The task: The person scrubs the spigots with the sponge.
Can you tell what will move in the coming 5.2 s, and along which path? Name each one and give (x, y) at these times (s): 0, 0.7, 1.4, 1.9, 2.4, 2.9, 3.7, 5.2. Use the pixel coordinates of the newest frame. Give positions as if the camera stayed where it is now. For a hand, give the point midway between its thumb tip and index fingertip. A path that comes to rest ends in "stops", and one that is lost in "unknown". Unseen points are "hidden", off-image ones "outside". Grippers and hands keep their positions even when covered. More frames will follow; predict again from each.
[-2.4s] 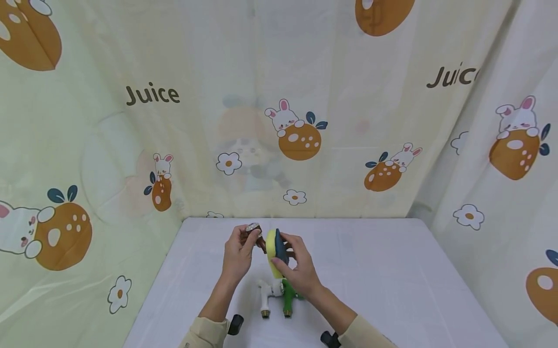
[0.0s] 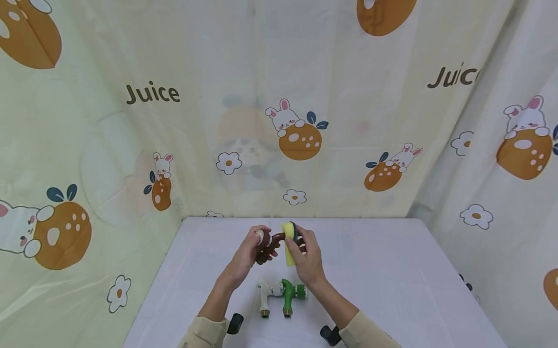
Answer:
brown spigot: (267, 244) (271, 248) (280, 256) (283, 259) (280, 259) (293, 270) (313, 285) (315, 302)
yellow and dark blue sponge: (291, 243) (290, 239) (294, 237) (297, 235) (303, 235) (311, 239) (335, 251) (343, 259)
left hand: (275, 229) (287, 244) (297, 254) (300, 258) (297, 250) (309, 262) (329, 274) (329, 276)
right hand: (298, 231) (295, 231) (297, 229) (302, 225) (307, 224) (315, 230) (341, 241) (349, 253)

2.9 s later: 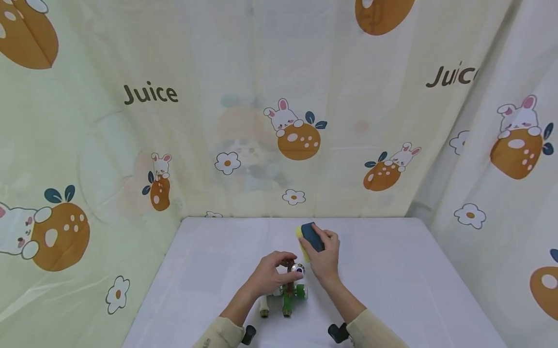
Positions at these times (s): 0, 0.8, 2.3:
brown spigot: (292, 270) (313, 285) (314, 301)
yellow and dark blue sponge: (310, 239) (334, 250) (342, 258)
left hand: (309, 262) (328, 273) (328, 275)
right hand: (314, 229) (340, 240) (348, 252)

